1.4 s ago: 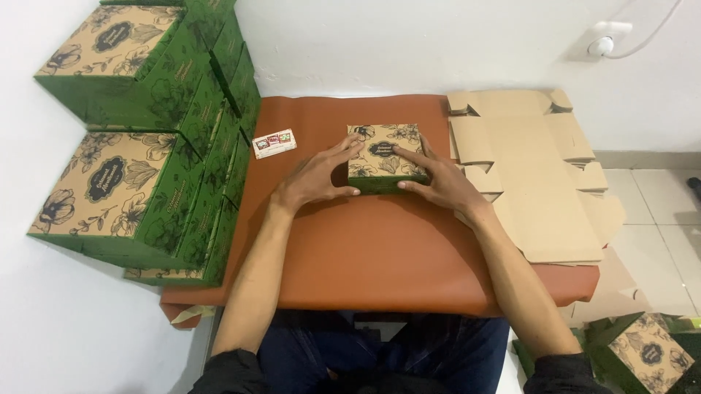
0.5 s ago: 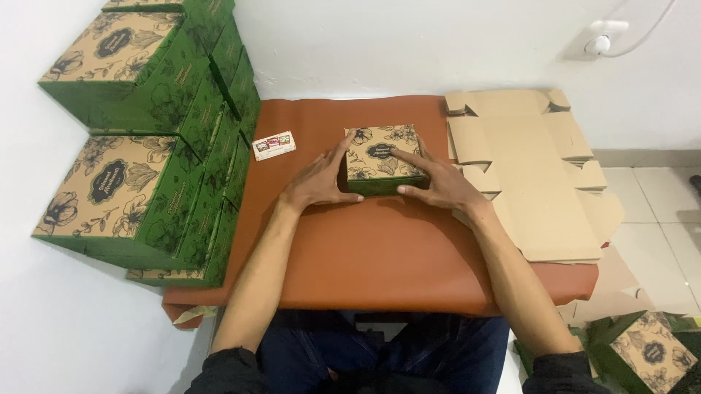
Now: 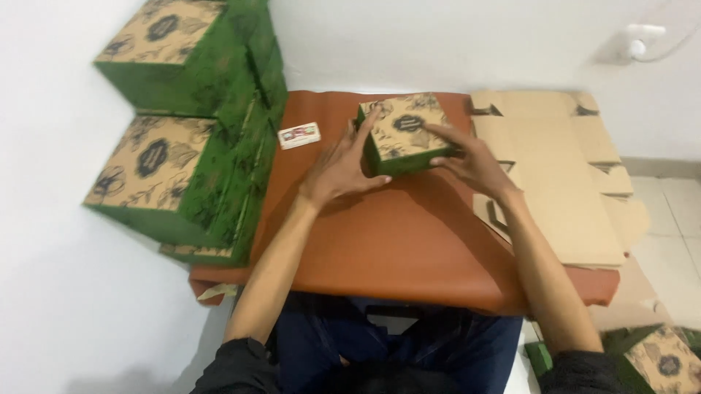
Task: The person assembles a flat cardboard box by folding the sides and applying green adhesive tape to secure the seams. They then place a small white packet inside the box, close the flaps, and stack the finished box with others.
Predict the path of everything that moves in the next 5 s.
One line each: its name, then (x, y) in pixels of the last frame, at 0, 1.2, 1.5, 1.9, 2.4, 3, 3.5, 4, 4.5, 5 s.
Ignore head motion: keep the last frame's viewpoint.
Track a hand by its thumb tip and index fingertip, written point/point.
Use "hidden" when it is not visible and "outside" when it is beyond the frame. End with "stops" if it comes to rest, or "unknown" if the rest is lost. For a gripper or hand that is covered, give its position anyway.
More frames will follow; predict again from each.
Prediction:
green box with floral kraft lid: (405, 132) (124, 138) stops
flat die-cut cardboard box blank: (553, 175) (553, 175) (553, 175) (553, 175) (548, 175) (556, 166) (562, 166) (548, 143) (405, 131) (394, 144)
left hand: (396, 189)/(381, 106) (202, 204)/(58, 193) (352, 209)/(332, 167) (469, 163)/(469, 162) (491, 147)/(476, 146) (500, 137)/(489, 137) (483, 142)/(479, 139) (453, 112)/(445, 107) (342, 122)/(338, 114) (370, 150)/(350, 129)
right hand: (427, 163)/(422, 124) (216, 156)/(207, 136) (366, 138)/(364, 125) (612, 153)/(628, 151) (591, 151)/(625, 151) (632, 137)/(640, 139) (635, 134)/(648, 136) (630, 122)/(649, 127) (457, 124)/(465, 113) (459, 165)/(470, 142)

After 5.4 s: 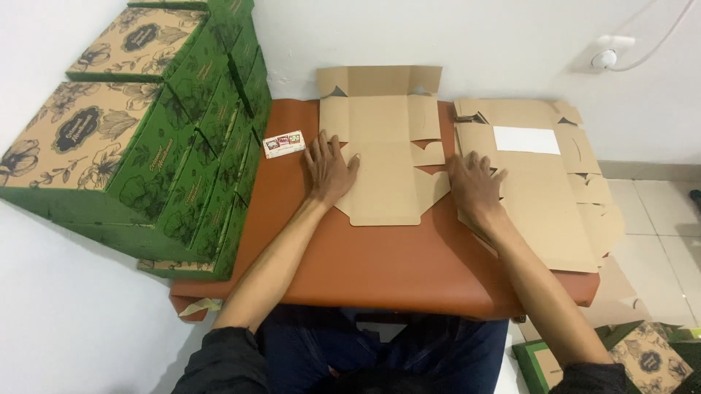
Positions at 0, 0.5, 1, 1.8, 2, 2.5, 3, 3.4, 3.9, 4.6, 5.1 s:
left hand: (358, 155)/(336, 138) (359, 158)/(338, 140) (358, 156)/(336, 141) (353, 155)/(335, 142) (342, 148)/(329, 140) (333, 144)/(316, 151) (337, 131)/(328, 154) (367, 157)/(365, 166) (373, 200)/(374, 189) (376, 206)/(375, 188) (376, 208)/(375, 189)
right hand: (455, 174)/(455, 163) (425, 173)/(425, 167) (419, 178)/(417, 163) (400, 190)/(393, 194) (398, 190)/(393, 194) (404, 188)/(397, 189) (400, 191)/(393, 188) (395, 194)/(389, 187) (390, 199)/(390, 190) (393, 198)/(392, 188) (398, 199)/(393, 190)

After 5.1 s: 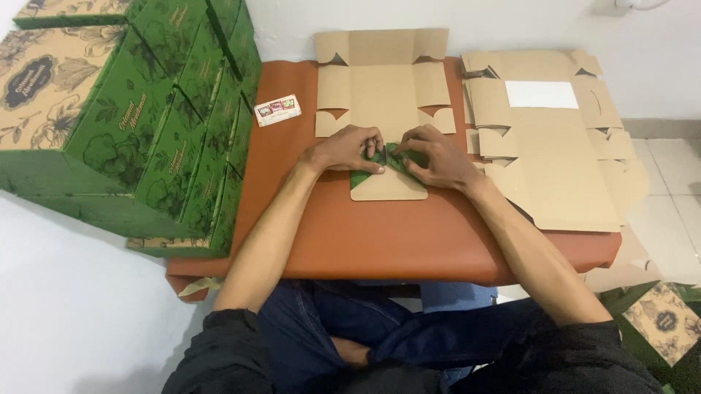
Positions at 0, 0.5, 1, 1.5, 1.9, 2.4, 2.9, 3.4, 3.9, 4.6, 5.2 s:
left hand: (381, 174)/(379, 153) (380, 174)/(378, 153) (379, 177)/(378, 153) (378, 177)/(383, 146) (378, 168)/(389, 135) (340, 164)/(344, 154) (368, 206)/(362, 173) (368, 187)/(363, 173) (381, 175)/(366, 170) (346, 139)/(328, 103) (355, 109)/(356, 110)
right hand: (404, 162)/(398, 153) (399, 163)/(397, 153) (398, 161)/(396, 152) (392, 172)/(396, 154) (396, 167)/(390, 140) (433, 158)/(422, 159) (398, 204)/(404, 174) (390, 189)/(401, 171) (415, 135)/(436, 118) (411, 142)/(402, 119) (403, 144)/(398, 126)

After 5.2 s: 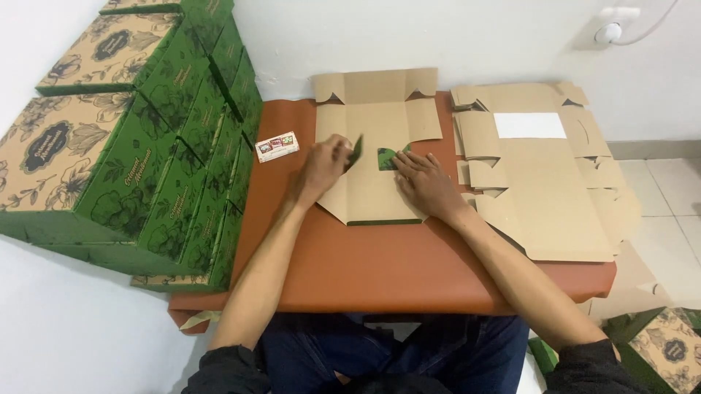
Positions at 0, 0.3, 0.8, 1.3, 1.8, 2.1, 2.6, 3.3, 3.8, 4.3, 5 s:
flat die-cut cardboard box blank: (379, 148) (380, 149) (378, 147) (379, 148) (377, 148) (377, 139) (385, 134) (380, 142) (378, 152) stops
left hand: (349, 147)/(350, 147) (361, 169)/(368, 164) (370, 170)/(364, 131) (336, 162)/(334, 147) (367, 239)/(367, 216) (359, 192)/(366, 183) (340, 139)/(287, 81) (349, 149)/(317, 110) (355, 149)/(360, 132) (380, 170)/(374, 145) (356, 156)/(345, 127)
right hand: (397, 176)/(392, 159) (397, 177)/(392, 161) (390, 180)/(381, 152) (419, 164)/(427, 158) (416, 161)/(427, 158) (450, 155)/(411, 161) (431, 135)/(432, 138) (410, 151)/(423, 125) (391, 169)/(396, 144) (389, 175)/(396, 147) (407, 160)/(403, 142)

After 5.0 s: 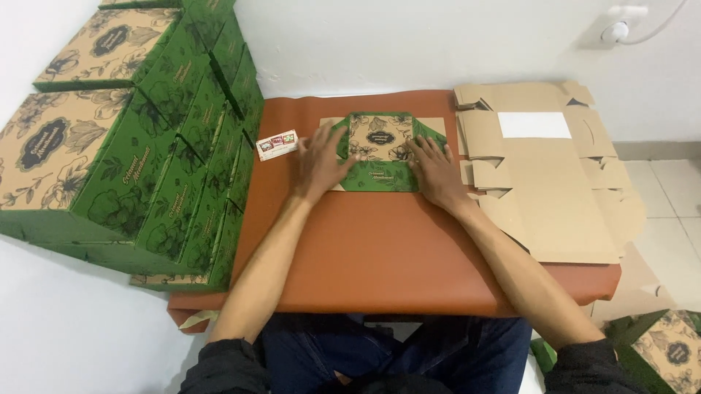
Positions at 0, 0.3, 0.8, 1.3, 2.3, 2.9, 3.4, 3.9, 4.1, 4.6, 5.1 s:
flat die-cut cardboard box blank: (381, 152) (381, 151) (384, 149) (382, 154) (381, 163) (375, 193) (371, 223) (372, 183) (371, 171) stops
left hand: (358, 155)/(347, 126) (357, 164)/(333, 114) (352, 143)/(341, 120) (337, 175)/(352, 168) (381, 181)/(376, 157) (366, 214)/(378, 195) (348, 224)/(375, 221) (353, 205)/(372, 179) (335, 170)/(360, 157) (337, 152)/(349, 130) (346, 164)/(358, 138)
right hand: (410, 160)/(405, 142) (405, 165)/(418, 131) (423, 157)/(454, 101) (428, 148)/(424, 145) (399, 165)/(405, 177) (402, 169)/(398, 169) (377, 211)/(360, 191) (388, 188)/(395, 167) (390, 183)/(421, 184) (407, 176)/(419, 174) (388, 213)/(392, 191)

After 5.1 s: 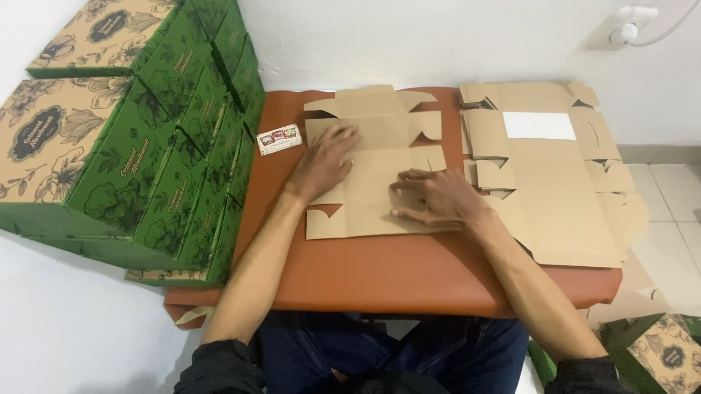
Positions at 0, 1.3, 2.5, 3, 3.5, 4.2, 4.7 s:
flat die-cut cardboard box blank: (376, 164) (379, 144) (378, 145) (376, 157) stops
left hand: (349, 161)/(363, 135) (365, 180)/(382, 146) (364, 188)/(372, 183) (361, 215)/(367, 207) (354, 197)/(358, 199) (374, 189)/(372, 190) (370, 218)/(372, 204)
right hand: (392, 212)/(396, 190) (390, 180)/(388, 150) (416, 191)/(417, 179) (453, 192)/(425, 184) (401, 215)/(404, 207) stops

